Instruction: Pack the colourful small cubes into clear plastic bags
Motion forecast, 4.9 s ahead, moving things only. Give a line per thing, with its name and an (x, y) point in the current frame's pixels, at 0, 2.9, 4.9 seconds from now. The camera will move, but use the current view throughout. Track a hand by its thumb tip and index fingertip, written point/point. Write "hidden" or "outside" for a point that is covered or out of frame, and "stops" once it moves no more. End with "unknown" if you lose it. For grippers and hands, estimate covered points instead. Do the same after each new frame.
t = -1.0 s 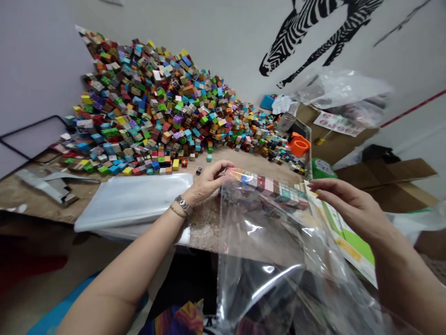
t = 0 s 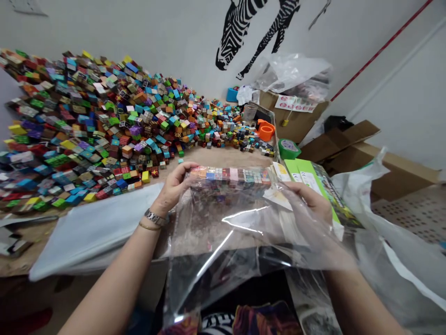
clear plastic bag: (240, 237) (242, 169) (272, 171)
right hand: (284, 191)/(277, 189) (267, 182)/(268, 179) (272, 185)/(258, 171)

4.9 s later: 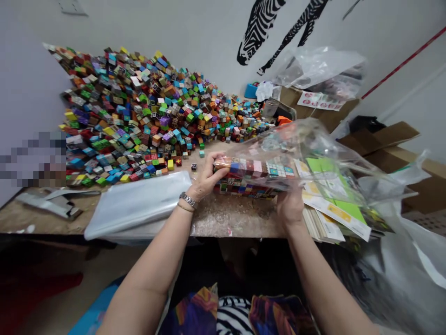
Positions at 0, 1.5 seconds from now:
clear plastic bag: (300, 163) (302, 185)
right hand: (297, 177)/(282, 164) (291, 194)/(309, 171)

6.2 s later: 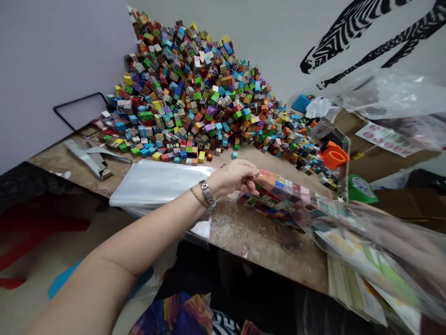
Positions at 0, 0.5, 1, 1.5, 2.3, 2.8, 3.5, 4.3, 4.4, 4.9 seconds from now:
clear plastic bag: (355, 233) (345, 225) (333, 214) (329, 209) (332, 211) (333, 210) (337, 214) (332, 210) stops
assembled block of colourful cubes: (293, 201) (296, 197) (299, 194) (299, 192) (301, 194) (302, 195) (299, 196) (298, 195) stops
right hand: (362, 231)/(348, 213) (286, 170)/(280, 178) (272, 172)/(277, 177) (268, 168)/(278, 175) (262, 176)/(264, 180) (268, 175)/(267, 180) (262, 178)/(264, 181) (263, 176)/(262, 180) (265, 174)/(263, 180) (260, 174)/(266, 176)

